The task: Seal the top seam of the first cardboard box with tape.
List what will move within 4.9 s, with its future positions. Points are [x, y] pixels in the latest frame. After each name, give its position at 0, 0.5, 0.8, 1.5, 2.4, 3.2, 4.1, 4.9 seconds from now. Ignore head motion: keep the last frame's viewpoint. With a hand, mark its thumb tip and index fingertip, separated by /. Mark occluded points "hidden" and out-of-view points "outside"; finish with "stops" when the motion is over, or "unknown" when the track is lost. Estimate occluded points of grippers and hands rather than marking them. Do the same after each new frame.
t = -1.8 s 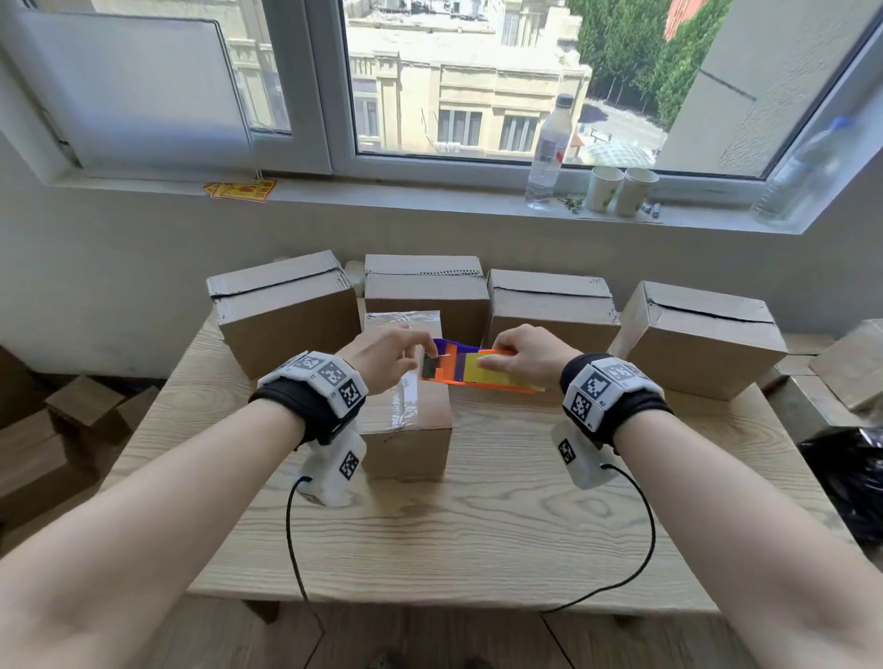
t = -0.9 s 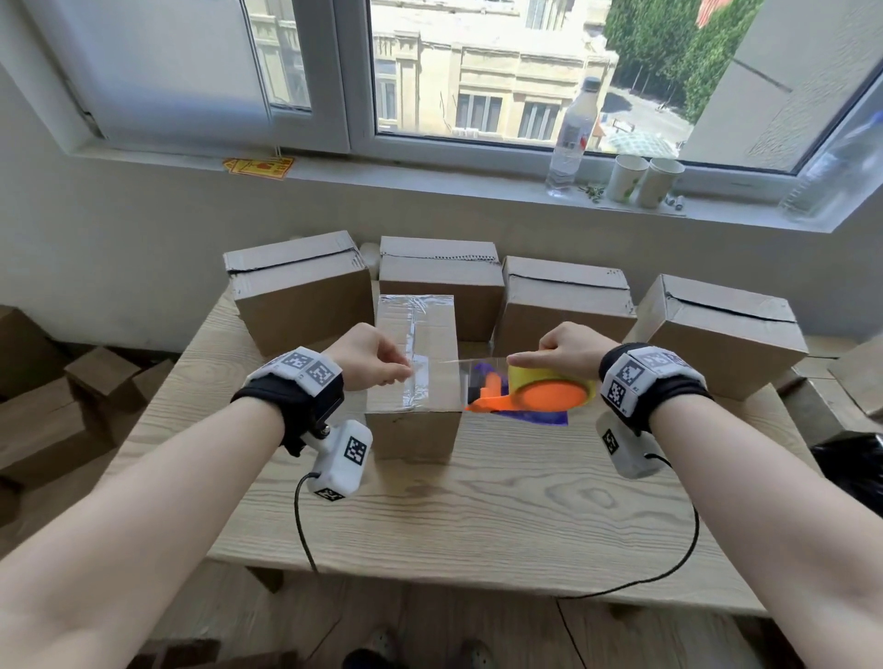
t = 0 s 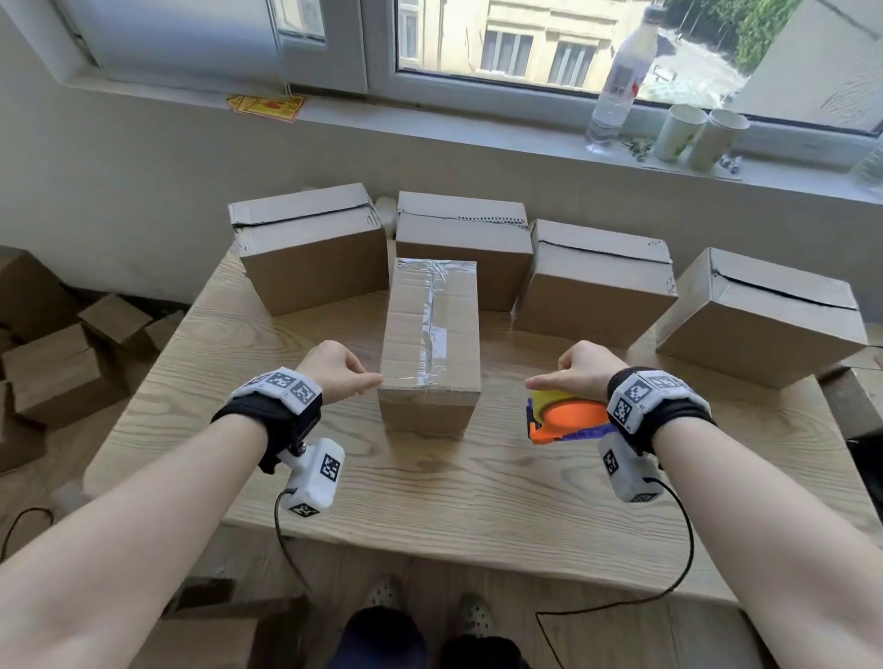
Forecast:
orange and blue tape dispenser: [568, 415] [567, 409] [574, 413] [607, 420] [624, 415] [651, 426] [629, 416] [596, 399]
left hand: [386, 376]/[367, 392] [396, 373]/[369, 382] [416, 375]/[421, 352] [478, 430]/[485, 375] stops
right hand: [525, 380]/[568, 389] [522, 381]/[565, 389] [526, 372]/[571, 384] [553, 371]/[571, 393] [567, 362]/[607, 379] [589, 377]/[643, 393] [591, 371]/[596, 385] [565, 367]/[616, 381]

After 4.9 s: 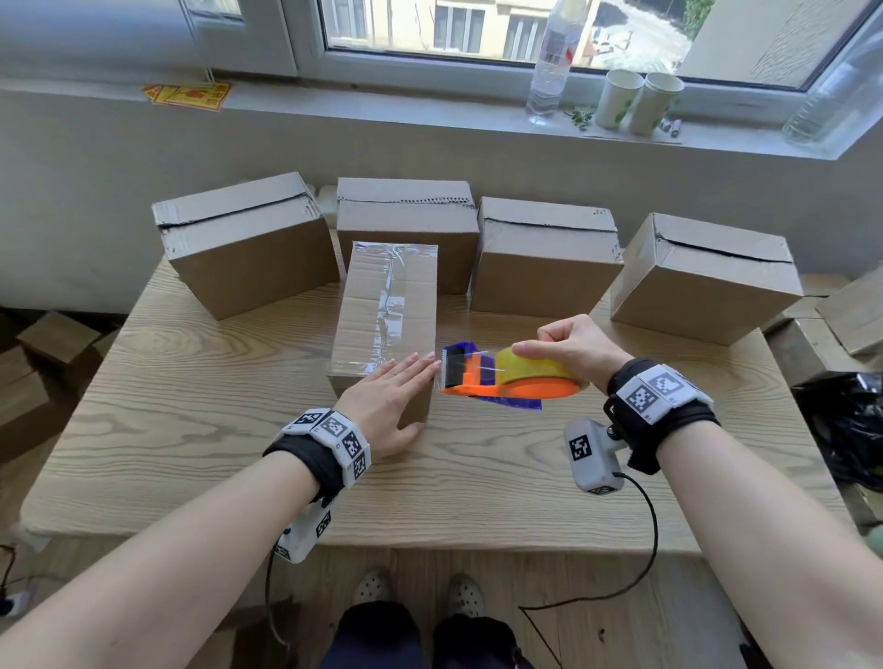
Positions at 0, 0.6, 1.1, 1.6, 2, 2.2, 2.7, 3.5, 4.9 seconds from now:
orange and blue tape dispenser: [513, 375] [522, 329] [490, 384] [489, 405] [497, 404] stops
left hand: [426, 420]/[439, 355] [422, 422]/[442, 356] [415, 409]/[420, 350] [358, 407]/[355, 355] [351, 401]/[332, 348] [352, 405]/[334, 355] [342, 370]/[341, 355] [365, 375]/[332, 369] [337, 376]/[331, 373]
right hand: [511, 345]/[560, 353] [524, 297]/[566, 315] [483, 388]/[500, 395] [478, 443]/[488, 442] [441, 404]/[445, 347] [431, 428]/[434, 362] [430, 373]/[429, 362] [399, 400]/[429, 383] [368, 352]/[373, 314]

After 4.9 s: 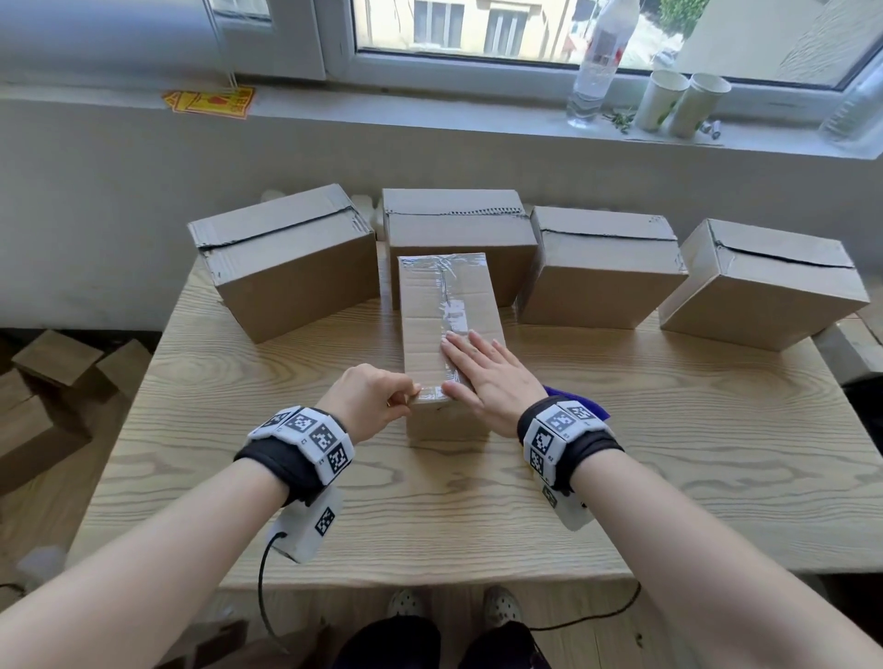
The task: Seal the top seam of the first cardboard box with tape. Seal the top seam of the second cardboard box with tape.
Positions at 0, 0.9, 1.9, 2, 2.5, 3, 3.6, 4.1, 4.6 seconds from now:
orange and blue tape dispenser: [574, 406] [574, 406] [574, 406] [574, 406] [574, 406] [574, 406] [574, 406] [599, 413] [596, 417]
cardboard box with white label: [450, 339] [450, 342] [400, 336] stops
cardboard box with printed corner: [602, 266] [602, 266] [602, 266] [602, 266] [607, 254] [615, 259] [623, 320] [639, 325] [648, 324]
left hand: [412, 408]/[406, 405] [416, 416]/[427, 363] [497, 344]/[489, 304] [526, 324]/[518, 278] [579, 270]/[568, 230] [569, 285]/[572, 247] [557, 348]/[572, 313] [539, 342]/[572, 312] [541, 344]/[574, 317]
right hand: [443, 380]/[442, 338] [471, 379]/[494, 348] [555, 361]/[563, 331] [587, 341]/[598, 307] [629, 284]/[634, 233] [625, 286]/[629, 238] [631, 354]/[638, 299] [552, 470]/[567, 440] [565, 464]/[559, 448]

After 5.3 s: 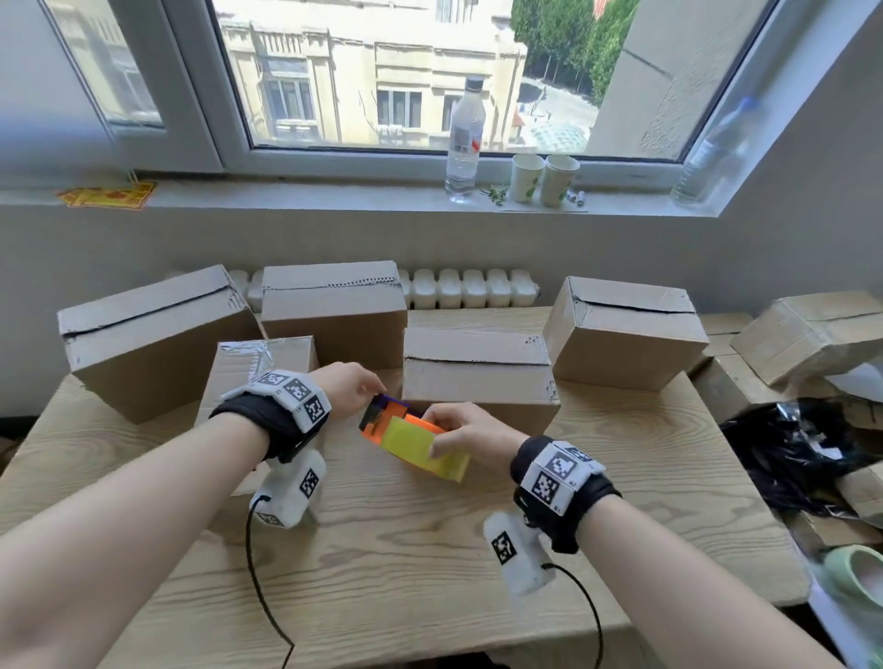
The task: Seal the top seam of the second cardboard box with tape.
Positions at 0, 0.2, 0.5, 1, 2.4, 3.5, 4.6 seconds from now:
orange and blue tape dispenser: [414, 440] [419, 396] [459, 351] [499, 327] [592, 346] [604, 383] [570, 400]
left hand: [368, 388]/[388, 389] [364, 354]/[396, 347] [408, 333]/[418, 334] [449, 318]/[455, 319] [410, 334]/[408, 333] [391, 354]/[394, 357] [400, 361]/[398, 364]
right hand: [427, 455]/[422, 441] [431, 404]/[424, 390] [469, 349]/[466, 347] [498, 314]/[504, 319] [583, 302]/[608, 316] [576, 348]/[612, 355] [542, 365]/[575, 372]

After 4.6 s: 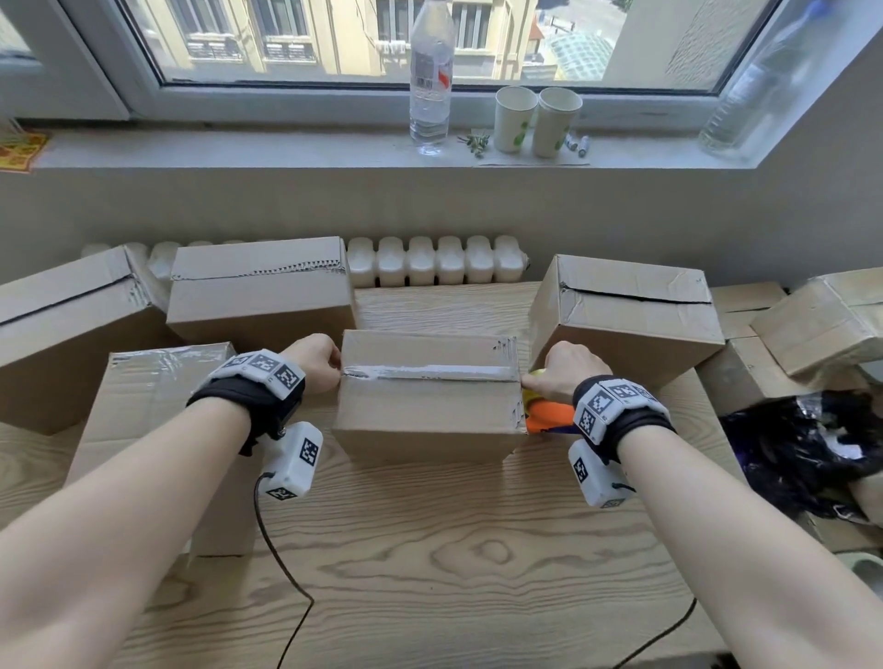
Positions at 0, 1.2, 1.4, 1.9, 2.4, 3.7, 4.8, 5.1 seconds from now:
orange and blue tape dispenser: [548, 411] [530, 425] [528, 425] [528, 421] [558, 415] [617, 406] [608, 411] [593, 401]
cardboard box with printed corner: [430, 392] [412, 393] [409, 392] [405, 390] [399, 381] stops
left hand: [337, 370]/[338, 372] [453, 433]/[441, 371] [479, 433]/[470, 368] [521, 433]/[510, 368] [502, 430]/[505, 365] stops
right hand: [513, 373]/[553, 384] [506, 382]/[534, 394] [504, 380]/[531, 392] [507, 378]/[535, 391] [545, 372]/[565, 387] [620, 363]/[631, 381] [616, 366]/[612, 377] [600, 351]/[609, 370]

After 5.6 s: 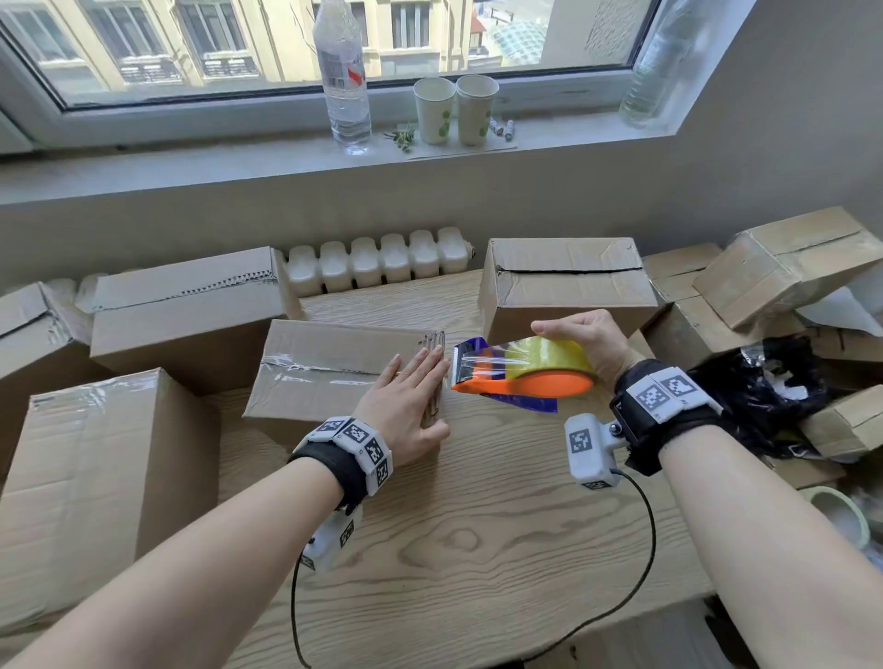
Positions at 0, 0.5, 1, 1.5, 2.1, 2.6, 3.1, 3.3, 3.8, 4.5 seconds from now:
orange and blue tape dispenser: [530, 372] [527, 371] [544, 381] [560, 303] [546, 341] [500, 387] [444, 410] [443, 404] [469, 377] [478, 424]
cardboard box with printed corner: [345, 381] [347, 382] [345, 381] [346, 380] [376, 381] [346, 381] [326, 423] stops
left hand: [447, 419]/[449, 351] [454, 426]/[449, 351] [450, 428]/[451, 353] [448, 428]/[451, 360] [429, 475]/[453, 446] [333, 462]/[393, 426] [372, 385]/[395, 371] [370, 379]/[371, 376] [353, 372]/[371, 330] [300, 417]/[298, 410]
right hand: [524, 330]/[533, 340] [524, 326]/[534, 344] [530, 336]/[561, 352] [573, 271]/[570, 276] [550, 289]/[560, 308] [505, 336]/[513, 354] [427, 357]/[449, 381] [415, 350]/[463, 375] [460, 332]/[481, 345] [448, 384]/[487, 395]

